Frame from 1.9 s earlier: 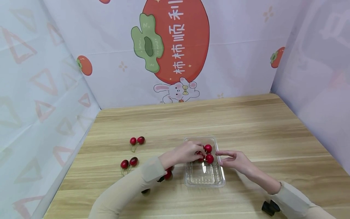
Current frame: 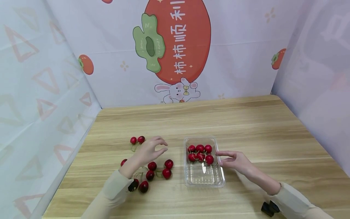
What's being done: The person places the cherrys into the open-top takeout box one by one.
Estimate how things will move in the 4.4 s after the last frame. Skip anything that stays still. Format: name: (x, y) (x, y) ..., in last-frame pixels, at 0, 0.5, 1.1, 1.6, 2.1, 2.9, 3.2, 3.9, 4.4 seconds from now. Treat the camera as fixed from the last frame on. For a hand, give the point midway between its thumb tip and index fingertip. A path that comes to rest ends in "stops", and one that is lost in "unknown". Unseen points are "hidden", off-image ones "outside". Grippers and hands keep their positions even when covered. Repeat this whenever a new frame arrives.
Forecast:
left hand: (167, 149) (154, 149) (142, 149) (135, 150) stops

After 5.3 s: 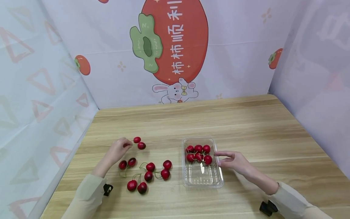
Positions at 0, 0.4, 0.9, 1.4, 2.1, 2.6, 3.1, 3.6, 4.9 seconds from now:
pair of red cherries: (139, 143) (143, 144) (151, 145) (161, 149) (174, 154) (182, 160) (188, 165) (190, 169) (192, 171)
left hand: (131, 147) (135, 147) (143, 149) (153, 152) (166, 155) (175, 159) (183, 162) (186, 165) (186, 168)

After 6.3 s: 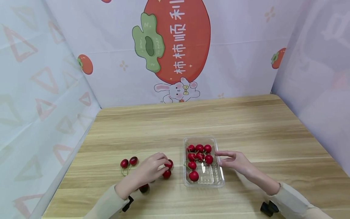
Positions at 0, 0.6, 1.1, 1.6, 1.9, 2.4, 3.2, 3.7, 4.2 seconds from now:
left hand: (169, 168) (160, 169) (158, 173) (160, 174) (159, 174) (160, 174) (160, 172) (161, 171) (162, 168)

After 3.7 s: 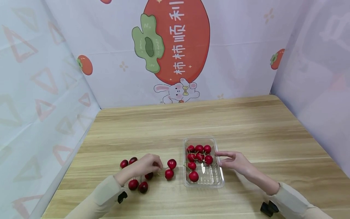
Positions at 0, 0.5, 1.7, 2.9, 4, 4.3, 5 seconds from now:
pair of red cherries: (171, 169) (172, 166) (190, 164) (200, 167) (201, 172) (202, 173) (204, 173)
left hand: (161, 171) (162, 169) (180, 167) (192, 170) (195, 169) (196, 169) (189, 165)

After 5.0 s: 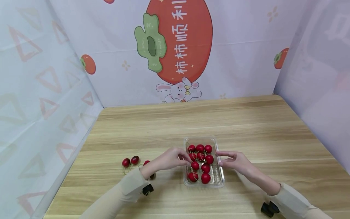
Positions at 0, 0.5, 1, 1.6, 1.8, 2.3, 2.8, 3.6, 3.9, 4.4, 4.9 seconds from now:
left hand: (190, 165) (181, 162) (171, 160) (154, 158) (149, 159) (139, 161) (131, 163) (126, 169) (127, 171) stops

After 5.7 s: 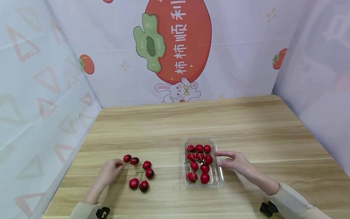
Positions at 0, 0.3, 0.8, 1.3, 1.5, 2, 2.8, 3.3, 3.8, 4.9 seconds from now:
pair of dark red cherries: (131, 160) (132, 157) (136, 154) (143, 151) (147, 150) (157, 148) (174, 148) (185, 150) (194, 153) (210, 168)
left hand: (123, 168) (125, 164) (129, 159) (136, 156) (139, 155) (150, 152) (167, 152) (178, 153) (188, 156) (203, 167)

